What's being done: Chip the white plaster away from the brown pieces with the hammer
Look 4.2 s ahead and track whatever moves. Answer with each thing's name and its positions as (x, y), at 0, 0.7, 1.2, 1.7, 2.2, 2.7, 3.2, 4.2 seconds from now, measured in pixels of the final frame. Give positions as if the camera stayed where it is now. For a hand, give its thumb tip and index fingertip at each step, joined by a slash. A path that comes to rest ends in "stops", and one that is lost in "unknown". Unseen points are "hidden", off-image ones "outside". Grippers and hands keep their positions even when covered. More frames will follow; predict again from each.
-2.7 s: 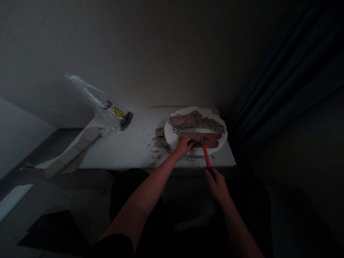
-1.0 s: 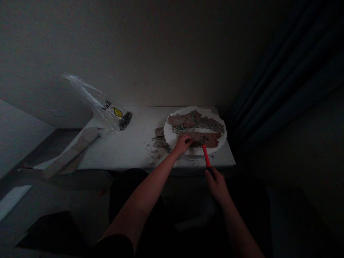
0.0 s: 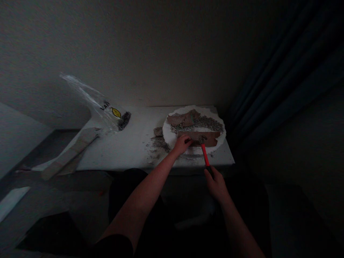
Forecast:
hammer with red and black handle: (206, 158) (208, 152) (203, 154) (203, 156) (204, 153) (203, 157) (202, 158) (213, 158)
left hand: (192, 141)/(190, 143) (194, 143)/(192, 144) (194, 143)/(193, 144) (194, 143)/(193, 145) (194, 144)/(192, 146) (195, 145)/(193, 146) (188, 144)/(192, 137) (167, 150)/(165, 150)
right hand: (205, 169)/(203, 170) (207, 167)/(204, 162) (203, 167)/(201, 168) (203, 168)/(201, 167) (203, 169)/(201, 166) (203, 169)/(201, 167) (201, 170)/(200, 168) (211, 168)/(209, 169)

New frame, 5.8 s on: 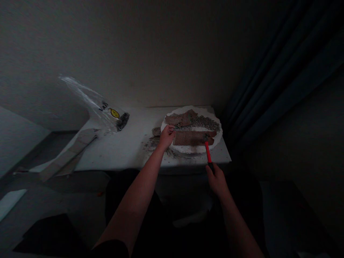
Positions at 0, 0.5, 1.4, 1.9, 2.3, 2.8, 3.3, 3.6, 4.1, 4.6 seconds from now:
hammer with red and black handle: (209, 156) (209, 155) (208, 155) (209, 155) (209, 155) (208, 155) (209, 155) (201, 152) stops
left hand: (174, 132)/(174, 128) (188, 136)/(186, 136) (192, 140)/(191, 140) (192, 139)/(192, 141) (193, 140)/(191, 143) (194, 141)/(192, 143) (193, 141)/(192, 143) (194, 142)/(193, 143) (193, 143)/(192, 144) (190, 143)/(191, 140)

